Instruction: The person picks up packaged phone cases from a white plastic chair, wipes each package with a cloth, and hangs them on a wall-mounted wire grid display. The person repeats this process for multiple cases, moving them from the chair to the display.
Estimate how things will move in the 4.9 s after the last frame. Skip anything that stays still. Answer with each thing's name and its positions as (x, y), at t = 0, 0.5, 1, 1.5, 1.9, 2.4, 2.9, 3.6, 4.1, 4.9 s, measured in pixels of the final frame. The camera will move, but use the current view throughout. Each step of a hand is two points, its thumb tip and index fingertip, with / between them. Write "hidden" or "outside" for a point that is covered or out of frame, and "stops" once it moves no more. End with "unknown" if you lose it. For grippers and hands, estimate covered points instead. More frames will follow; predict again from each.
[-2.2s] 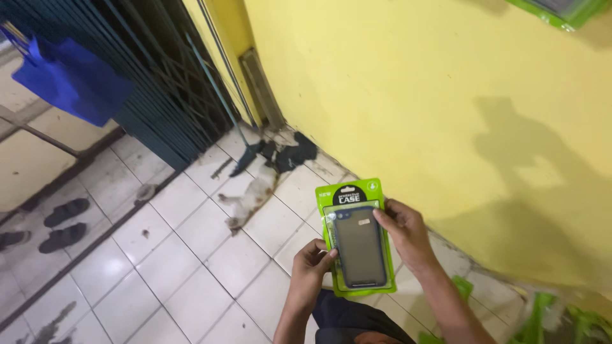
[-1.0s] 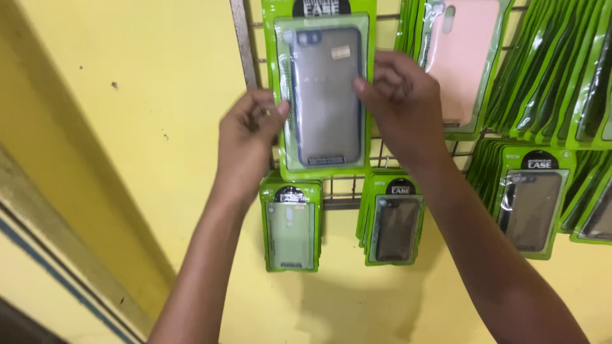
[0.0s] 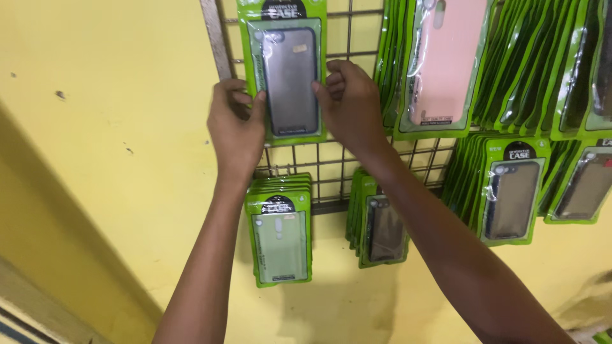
left hand: (261, 94)/(245, 86) (377, 284)/(381, 267) outside outside outside outside outside outside outside outside
right hand: (313, 86)/(328, 64) (455, 308)/(456, 284) outside outside outside outside outside outside outside outside

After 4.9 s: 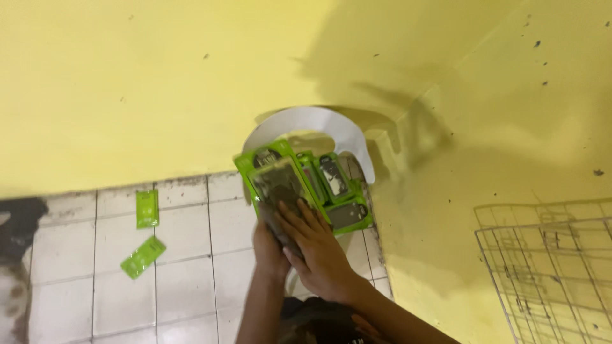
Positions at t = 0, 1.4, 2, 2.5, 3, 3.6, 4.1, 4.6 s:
packaged camouflage phone case: (277, 191) (219, 227) (260, 218) (281, 239) (301, 226) (283, 256) (216, 329) outside
gray-brown wiping cloth: (283, 212) (223, 265) (326, 239) (340, 185) (316, 183) (316, 188) stops
left hand: (260, 203)/(286, 187) (174, 260)/(206, 217) (244, 229)/(243, 210) (273, 230)/(275, 220) (295, 211)/(295, 207) (270, 249)/(272, 240) outside outside
right hand: (289, 241)/(282, 206) (224, 322)/(220, 270) (316, 253)/(311, 244) (339, 191)/(345, 183) (312, 188)/(326, 170) (311, 207)/(320, 188) outside outside

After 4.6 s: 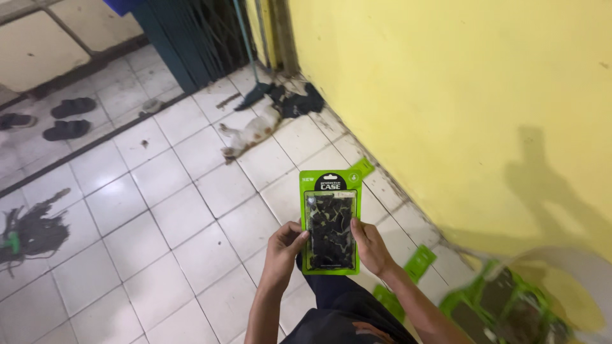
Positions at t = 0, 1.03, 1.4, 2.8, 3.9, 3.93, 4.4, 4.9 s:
packaged camouflage phone case: (331, 223) (354, 45) (353, 4) outside outside outside outside outside
left hand: (307, 233)/(307, 237) (327, 22)/(325, 21) outside outside outside outside outside outside
right hand: (354, 219)/(356, 245) (372, 32)/(368, 50) outside outside outside outside outside outside

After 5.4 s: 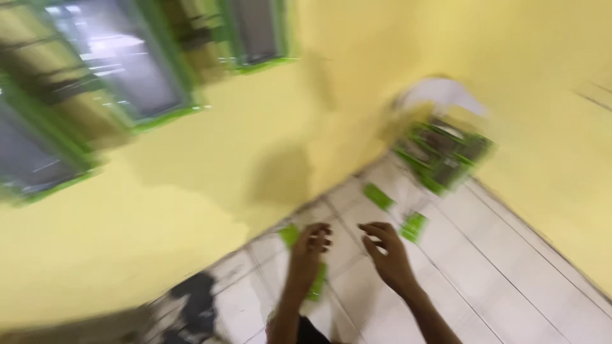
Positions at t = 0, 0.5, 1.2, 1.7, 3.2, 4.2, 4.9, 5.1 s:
packaged dark gray phone case: (475, 148) (475, 148) (475, 148) (475, 148) (477, 218) (504, 137) (501, 120) (492, 140)
gray-brown wiping cloth: (440, 143) (440, 143) (440, 143) (440, 143) (489, 112) (552, 80) (575, 80) (553, 99)
left hand: (323, 232)/(328, 227) (445, 181)/(451, 182) (525, 125)/(511, 115) (509, 131)/(499, 110) (518, 179)/(497, 179) (586, 99)/(580, 87) (609, 78)/(569, 71) (565, 100)/(565, 89)
right hand: (365, 238)/(360, 225) (520, 197)/(518, 188) (553, 132)/(554, 126) (539, 129)/(536, 125) (500, 103)/(501, 102) outside/(608, 60) outside outside/(605, 79)

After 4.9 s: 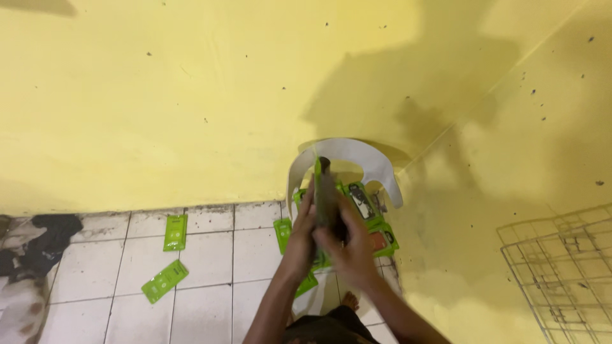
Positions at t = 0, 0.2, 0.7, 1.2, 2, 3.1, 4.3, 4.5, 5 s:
packaged dark gray phone case: (320, 205) (306, 217) (274, 205) (303, 213) (299, 234) outside outside outside hidden
gray-brown wiping cloth: (328, 199) (305, 204) (269, 227) (326, 267) (335, 185) hidden hidden hidden hidden
left hand: (313, 209)/(310, 184) (279, 206)/(311, 201) (259, 202)/(283, 185) (300, 211)/(283, 196) (302, 217)/(291, 216) outside outside unknown
right hand: (332, 217)/(340, 192) (322, 221)/(318, 209) (286, 239)/(277, 228) (323, 250)/(324, 231) (330, 198)/(334, 178) outside outside outside unknown

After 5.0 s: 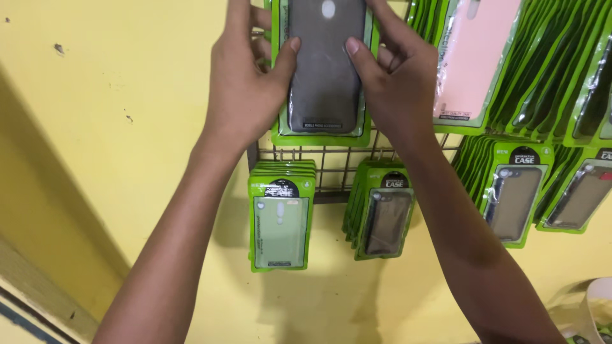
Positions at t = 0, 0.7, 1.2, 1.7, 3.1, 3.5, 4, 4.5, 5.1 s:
packaged dark gray phone case: (323, 55) (304, 87) (304, 87) hidden hidden hidden hidden hidden hidden
left hand: (296, 47)/outside (289, 87)/(249, 38) outside outside outside outside outside outside outside
right hand: (353, 48)/outside (342, 132)/(352, 95) outside outside outside outside outside outside outside

